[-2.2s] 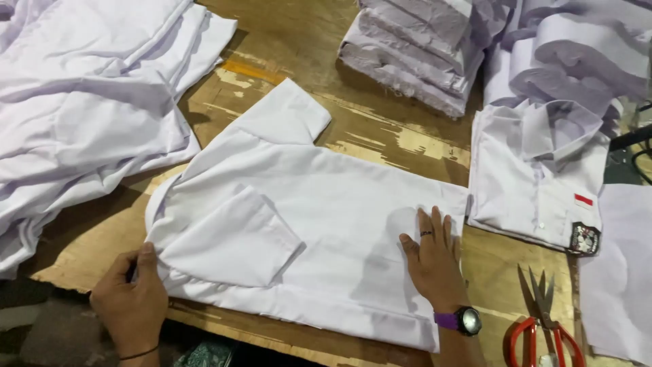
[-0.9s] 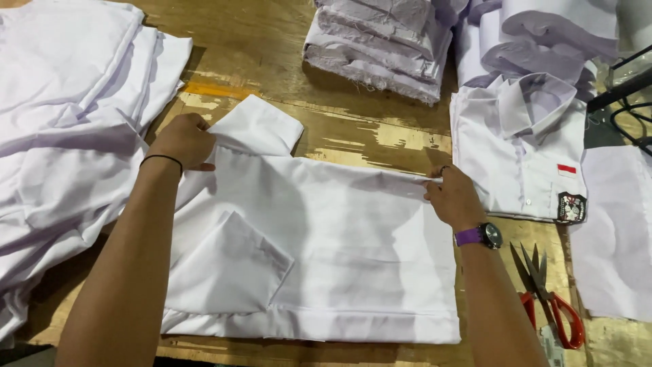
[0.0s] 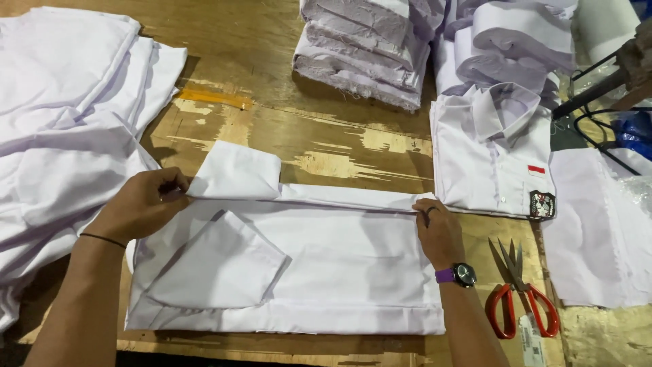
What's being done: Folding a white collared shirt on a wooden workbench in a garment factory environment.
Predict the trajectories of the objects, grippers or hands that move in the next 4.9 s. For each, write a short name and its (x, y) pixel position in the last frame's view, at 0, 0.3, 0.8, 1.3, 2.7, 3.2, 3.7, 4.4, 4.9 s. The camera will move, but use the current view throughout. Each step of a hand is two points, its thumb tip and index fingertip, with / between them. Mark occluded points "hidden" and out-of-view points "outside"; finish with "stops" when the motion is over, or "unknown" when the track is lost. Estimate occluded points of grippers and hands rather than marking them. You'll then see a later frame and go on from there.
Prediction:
white short-sleeved collared shirt: (290, 257) (291, 257) (299, 261) (297, 262) (292, 259) (295, 261) (302, 263) (285, 259) (290, 258)
left hand: (186, 202)/(182, 203) (189, 213)/(193, 209) (199, 208)/(198, 189) (163, 194)/(183, 176) (275, 233)/(270, 197) (255, 221)/(249, 197) (166, 189)/(170, 177) (181, 184)/(192, 166) (179, 188)/(196, 172)
right hand: (423, 212)/(415, 208) (424, 218)/(412, 211) (287, 161)/(294, 142) (249, 183)/(251, 169) (406, 219)/(404, 207) (407, 225)/(407, 208) (399, 230)/(406, 209) (401, 232)/(406, 210) (404, 233)/(404, 212)

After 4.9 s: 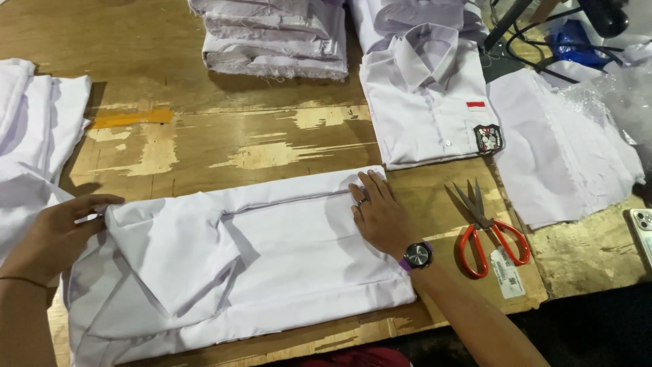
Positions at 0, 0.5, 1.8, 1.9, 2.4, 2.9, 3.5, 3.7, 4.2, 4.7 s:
white short-sleeved collared shirt: (242, 262) (251, 262) (249, 258) (247, 255) (270, 259) (286, 240) (276, 233) (270, 228) (262, 217) (261, 214)
left hand: (106, 224)/(120, 203) (102, 221)/(117, 199) (96, 212)/(113, 195) (96, 203)/(113, 188) (71, 272)/(60, 267) (136, 191)/(130, 182) (149, 137)/(152, 138) (144, 137)/(148, 134) (149, 122)/(154, 120) (240, 109)/(242, 106)
right hand: (355, 206)/(351, 185) (356, 207)/(351, 185) (374, 199)/(368, 185) (376, 200)/(370, 187) (402, 208)/(406, 200) (428, 240)/(429, 243) (321, 135)/(324, 142) (268, 116)/(271, 112) (256, 101)/(252, 94) (261, 93)/(253, 95)

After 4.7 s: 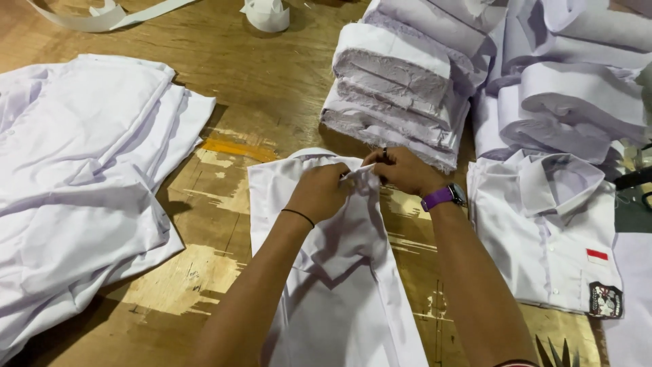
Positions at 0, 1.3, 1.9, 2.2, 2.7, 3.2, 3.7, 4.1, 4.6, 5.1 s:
white short-sleeved collared shirt: (331, 294) (339, 286) (336, 282) (336, 282) (336, 279) (336, 278) (336, 272) (337, 269) (348, 282) (347, 300)
left hand: (349, 181)/(349, 174) (291, 170)/(280, 162) (267, 165)/(263, 168) (267, 163)/(263, 166) (264, 163)/(258, 165) (388, 164)/(392, 158) (384, 157)/(385, 154) (374, 152)/(383, 148) (436, 212)/(456, 185) (435, 286)/(428, 243)
right hand: (374, 171)/(363, 168) (384, 143)/(387, 149) (389, 153)/(382, 162) (387, 152)/(382, 168) (387, 145)/(388, 150) (405, 187)/(400, 168) (399, 224)/(404, 244) (411, 309)/(424, 330) outside outside

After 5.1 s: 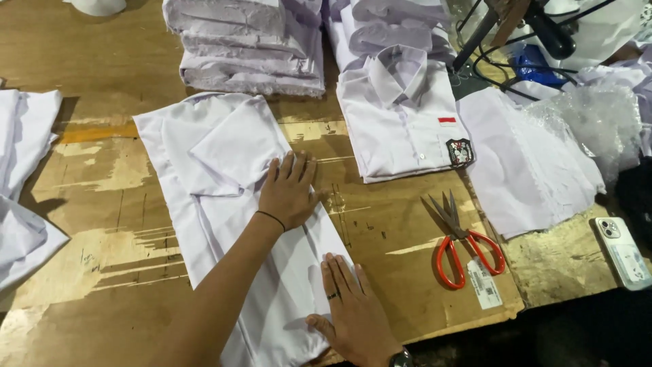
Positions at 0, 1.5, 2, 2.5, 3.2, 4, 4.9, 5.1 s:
white short-sleeved collared shirt: (250, 226) hidden hidden (271, 258) (250, 220) (244, 190) (241, 199) (242, 203)

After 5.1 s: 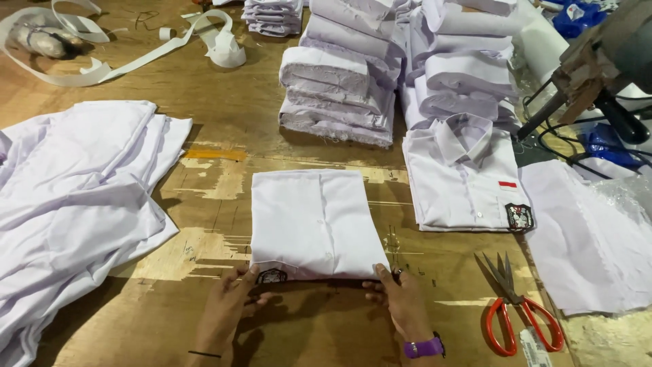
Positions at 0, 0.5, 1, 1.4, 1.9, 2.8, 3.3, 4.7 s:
white short-sleeved collared shirt: (316, 225) (316, 229) (317, 231) (318, 238) (317, 237) (316, 241) stops
left hand: (256, 267)/(258, 274) (256, 277)/(263, 293) (263, 280)/(264, 284) (260, 284)/(259, 311) (333, 315)/(332, 281) (297, 299)/(277, 263) (258, 278)/(253, 272) (315, 214)/(301, 191)
right hand: (378, 265)/(377, 269) (378, 266)/(372, 275) (371, 280)/(371, 278) (378, 279)/(382, 301) (379, 274)/(387, 267) (328, 309)/(331, 275) (372, 261)/(383, 243) (318, 213)/(325, 189)

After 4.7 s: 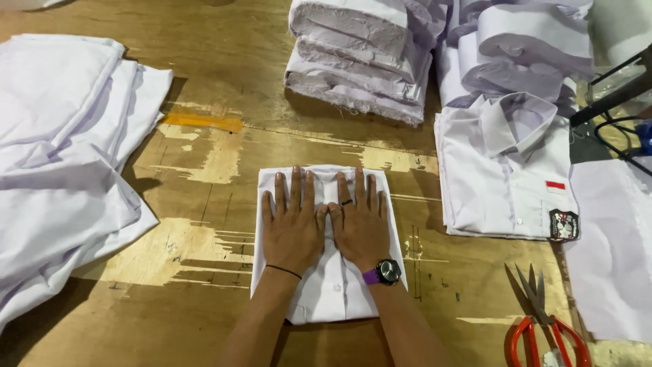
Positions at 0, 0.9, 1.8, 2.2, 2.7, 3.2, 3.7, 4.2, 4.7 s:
left hand: (326, 207)/(309, 176) (325, 206)/(309, 178) (323, 200)/(322, 172) (324, 199)/(316, 173) (311, 190)/(305, 156) (313, 193)/(297, 162) (370, 303)/(352, 258) (353, 295)/(343, 260) (318, 195)/(307, 171)
right hand: (329, 205)/(339, 175) (329, 206)/(338, 175) (330, 197)/(331, 174) (329, 195)/(333, 174) (333, 191)/(339, 172) (332, 192)/(343, 169) (305, 176)/(313, 153) (306, 171)/(311, 149) (323, 189)/(324, 167)

